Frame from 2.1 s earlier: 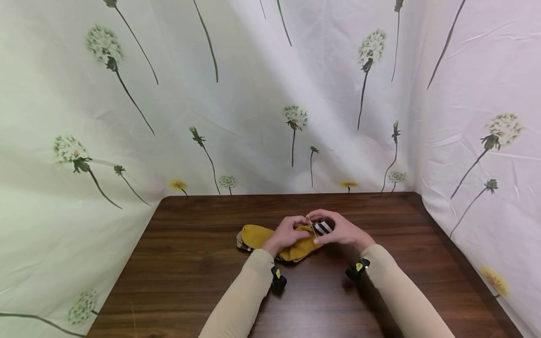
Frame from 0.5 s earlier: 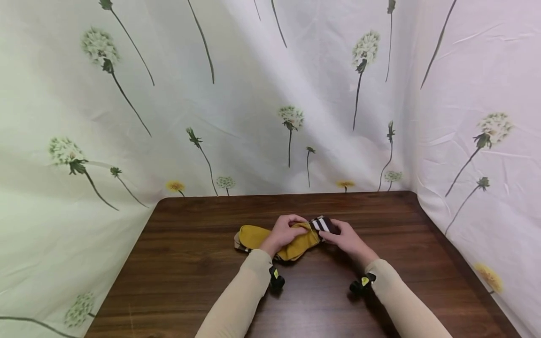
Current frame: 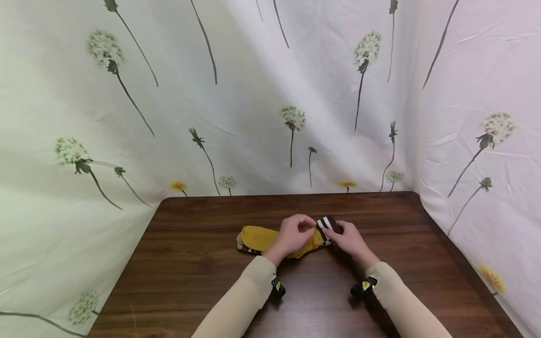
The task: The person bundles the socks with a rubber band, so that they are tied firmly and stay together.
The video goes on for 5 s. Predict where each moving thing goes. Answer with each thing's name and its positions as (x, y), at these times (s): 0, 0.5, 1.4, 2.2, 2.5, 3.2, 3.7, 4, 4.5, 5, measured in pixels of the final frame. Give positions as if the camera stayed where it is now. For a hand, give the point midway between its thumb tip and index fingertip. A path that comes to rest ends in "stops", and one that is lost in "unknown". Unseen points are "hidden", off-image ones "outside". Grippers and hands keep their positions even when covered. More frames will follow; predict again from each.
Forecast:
stack of yellow and striped socks: (287, 241) (285, 241) (283, 244) stops
thin rubber band: hidden hidden hidden hidden hidden hidden hidden hidden (296, 246) (304, 231)
left hand: (304, 226) (316, 227) (285, 221) (269, 228) (272, 235) (266, 235) stops
right hand: (314, 228) (315, 230) (299, 222) (278, 225) (273, 227) (281, 235) (284, 242) (293, 249) (291, 255) (292, 223)

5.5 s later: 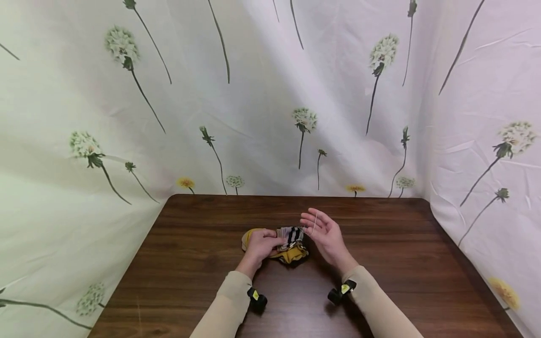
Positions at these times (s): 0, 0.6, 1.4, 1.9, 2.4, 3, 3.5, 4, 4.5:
thin rubber band: (314, 223) (304, 231) (298, 237) (298, 237) (305, 232) (310, 234) (315, 233) (315, 232) hidden
left hand: (272, 237) (272, 240) (274, 236) (283, 231) (289, 226) (304, 233) (304, 236) (291, 234) (280, 232)
right hand: (296, 219) (285, 231) (280, 236) (283, 235) (288, 230) (293, 231) (300, 231) stops

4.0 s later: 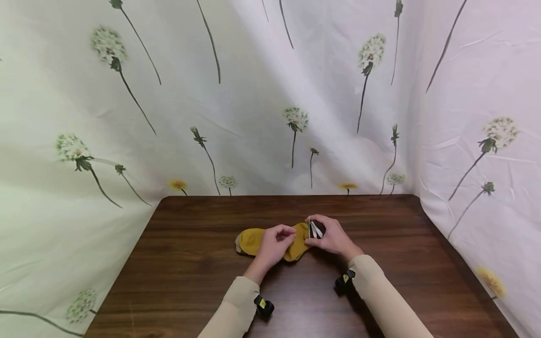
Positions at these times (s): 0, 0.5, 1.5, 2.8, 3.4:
left hand: (285, 233) (274, 231) (246, 241) (243, 239) (241, 238)
right hand: (294, 231) (296, 230) (309, 227) (315, 233) (314, 235)

